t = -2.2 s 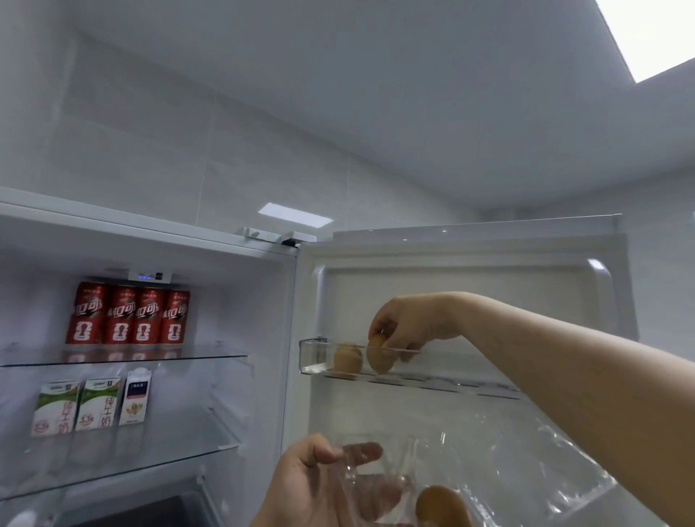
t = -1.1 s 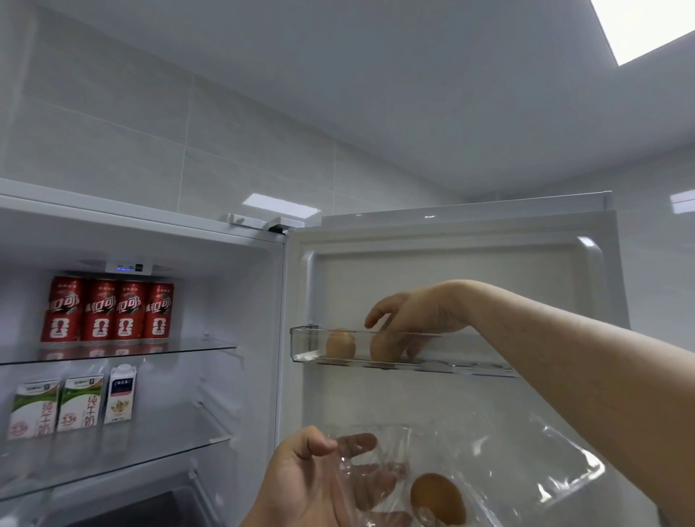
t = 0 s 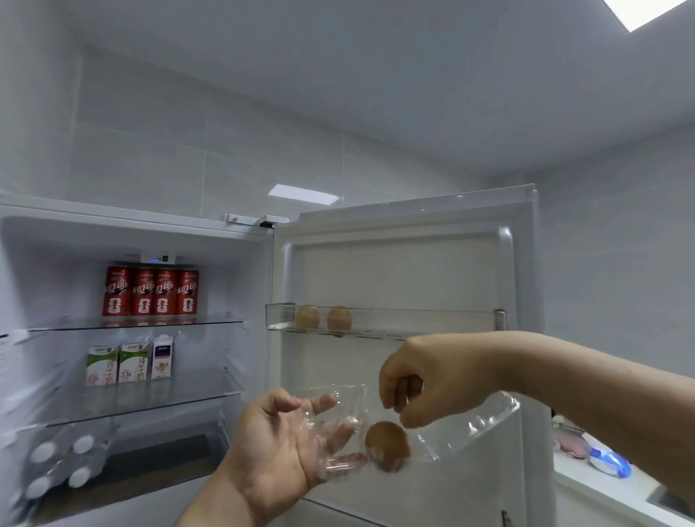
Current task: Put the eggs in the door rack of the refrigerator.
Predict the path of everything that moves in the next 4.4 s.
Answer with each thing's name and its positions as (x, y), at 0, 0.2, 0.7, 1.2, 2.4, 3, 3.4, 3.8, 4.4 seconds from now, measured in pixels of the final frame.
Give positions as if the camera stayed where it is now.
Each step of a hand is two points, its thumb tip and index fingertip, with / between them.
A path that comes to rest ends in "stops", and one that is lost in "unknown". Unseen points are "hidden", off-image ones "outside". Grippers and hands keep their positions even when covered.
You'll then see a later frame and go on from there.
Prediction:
brown egg: (387, 446) (394, 455) (413, 465) (425, 463) (392, 349) (331, 277) (322, 287) (316, 296) (315, 317)
clear plastic egg carton: (386, 429) (386, 439) (397, 444) (405, 444) (401, 420) (378, 404) (354, 391) (344, 394) (334, 394)
left hand: (307, 402)/(342, 394) (309, 411)/(342, 398) (317, 418)/(354, 401) (331, 418)/(362, 408) (309, 396)/(340, 389) (294, 373)/(328, 378) (281, 368)/(317, 374) (275, 366)/(310, 372) (268, 369)/(305, 371)
right hand: (400, 418)/(385, 407) (392, 456)/(376, 428) (414, 467)/(381, 433) (428, 464)/(398, 433) (397, 350)/(374, 322) (336, 275)/(326, 261) (328, 285)/(320, 272) (323, 294)/(313, 283) (322, 312)/(312, 309)

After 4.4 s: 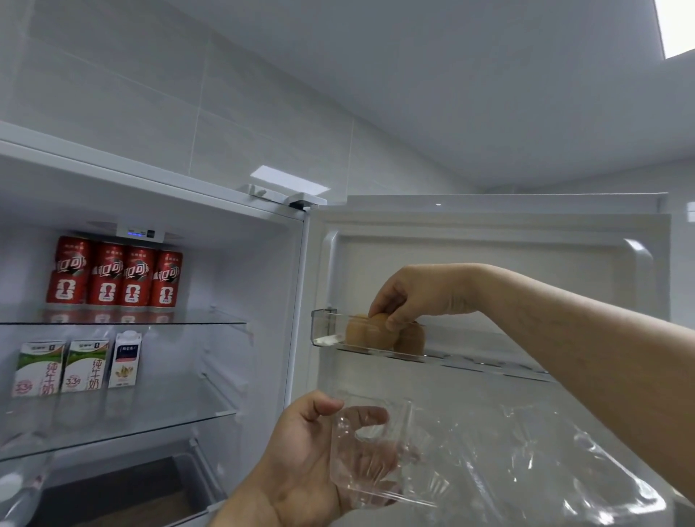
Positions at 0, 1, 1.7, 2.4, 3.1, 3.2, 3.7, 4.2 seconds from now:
clear plastic egg carton: (462, 462) (445, 445) (471, 474) outside outside outside outside outside
left hand: (350, 414)/(399, 418) (342, 403)/(389, 399) (359, 423)/(404, 433) outside unknown
right hand: (390, 327)/(372, 320) (383, 334)/(368, 332) (404, 321)/(392, 310) (555, 391)/(539, 381) (668, 499)/(637, 470) (680, 512)/(658, 485) outside outside

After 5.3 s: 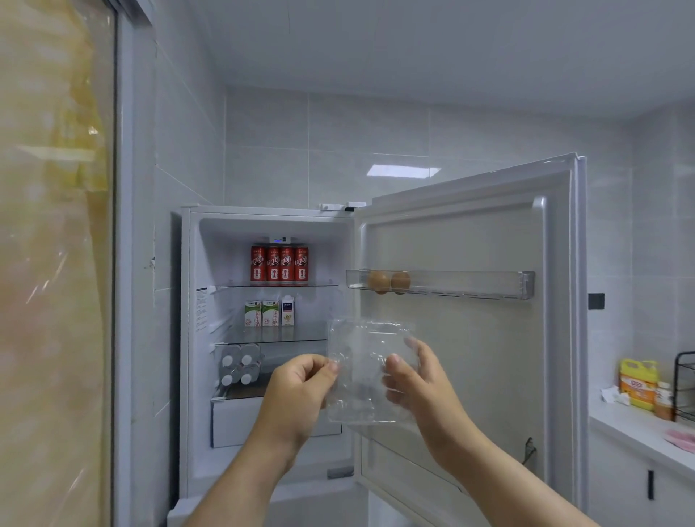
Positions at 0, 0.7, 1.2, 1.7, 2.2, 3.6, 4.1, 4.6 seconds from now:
clear plastic egg carton: (367, 372) (362, 374) (375, 377) (435, 411) (523, 435) hidden hidden hidden
left hand: (333, 363)/(343, 376) (324, 369)/(333, 381) (362, 383)/(334, 328) (425, 428)/(395, 362) (522, 485)/(483, 384) unknown
right hand: (384, 360)/(395, 334) (366, 374)/(385, 332) (392, 380)/(399, 333) (450, 414)/(472, 366) (529, 479)/(578, 401) unknown

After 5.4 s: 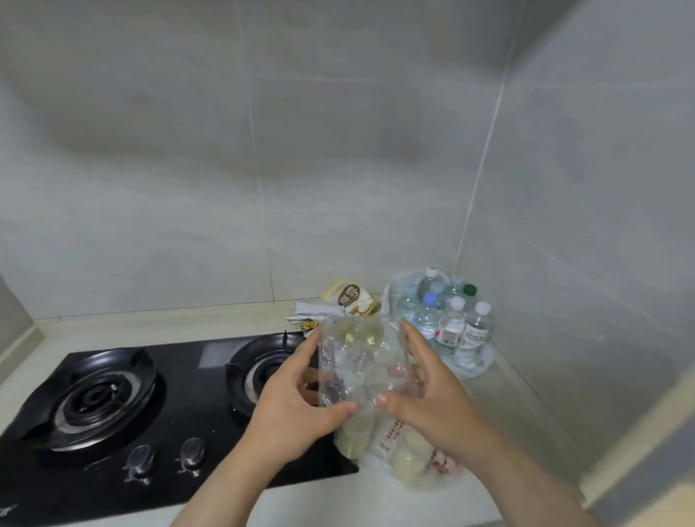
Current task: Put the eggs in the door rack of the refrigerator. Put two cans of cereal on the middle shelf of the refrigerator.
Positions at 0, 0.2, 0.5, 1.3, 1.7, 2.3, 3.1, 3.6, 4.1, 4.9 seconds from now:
clear plastic egg carton: (364, 361) (392, 363) (411, 352) (425, 382) (423, 391) (423, 390) (414, 400) (414, 400) hidden hidden
clear lidded jar of cereal: (354, 437) (354, 437) (354, 437) (354, 437) (354, 437) (354, 437) (351, 430) (352, 430) (335, 401) (176, 362)
clear lidded jar of cereal: (412, 454) (412, 454) (412, 454) (412, 454) (412, 454) (412, 454) (413, 453) (410, 458) (407, 403) (257, 323)
left hand: (355, 410)/(324, 325) (385, 408)/(352, 327) (404, 385)/(375, 321) (417, 393)/(416, 373) (413, 400)/(412, 383) (413, 388)/(399, 375) (372, 425)/(344, 391) (372, 440)/(360, 410) (349, 405)/(335, 374) (186, 352)/(163, 325)
right hand: (373, 401)/(402, 317) (402, 398)/(427, 319) (433, 356)/(443, 317) (441, 384)/(441, 361) (433, 400)/(434, 371) (436, 395)/(438, 370) (427, 453)/(407, 417) (419, 465)/(405, 419) (413, 409)/(408, 376) (257, 315)/(253, 286)

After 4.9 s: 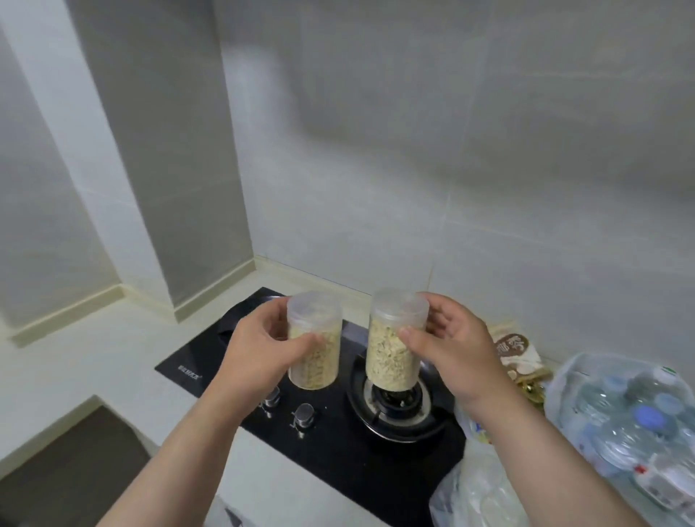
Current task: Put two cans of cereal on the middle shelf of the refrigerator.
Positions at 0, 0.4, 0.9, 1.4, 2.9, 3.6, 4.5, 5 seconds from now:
clear lidded jar of cereal: (314, 340) (206, 367) outside hidden hidden hidden hidden hidden
clear lidded jar of cereal: (395, 339) (306, 337) (193, 420) outside hidden hidden hidden hidden
left hand: (322, 340)/(313, 307) (220, 366)/(195, 326) outside unknown
right hand: (397, 335)/(404, 303) (305, 338)/(306, 296) (196, 426)/(181, 367) unknown

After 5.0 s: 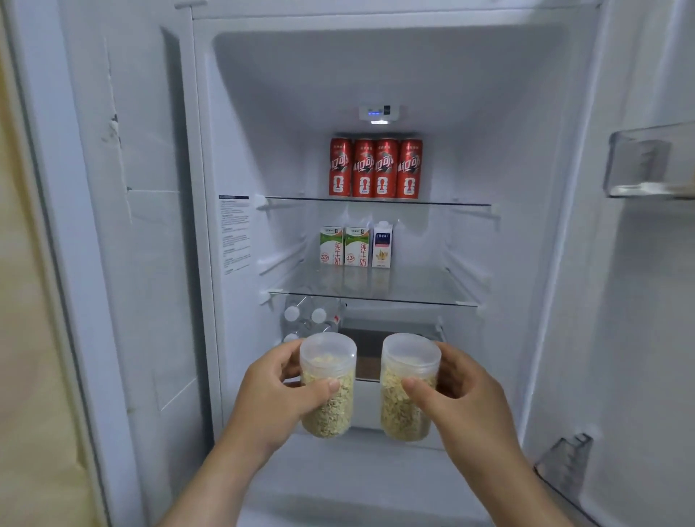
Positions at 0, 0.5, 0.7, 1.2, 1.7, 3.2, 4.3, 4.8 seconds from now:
clear lidded jar of cereal: (327, 385) (347, 276) (357, 251) (376, 253) (378, 259) (374, 254) stops
clear lidded jar of cereal: (408, 387) (397, 284) (404, 264) (417, 260) (417, 264) (405, 251) (403, 248) (397, 241)
left hand: (338, 390)/(329, 348) (356, 274)/(348, 252) (363, 244)/(357, 225) (386, 242)/(378, 233) (386, 248)/(380, 230) (380, 247)/(375, 229) (380, 248)/(375, 229) (383, 252)/(376, 229)
right hand: (404, 386)/(413, 352) (399, 284)/(407, 264) (405, 255)/(416, 238) (419, 246)/(432, 227) (421, 251)/(426, 236) (407, 253)/(409, 230) (404, 252)/(411, 224) (404, 259)/(406, 250)

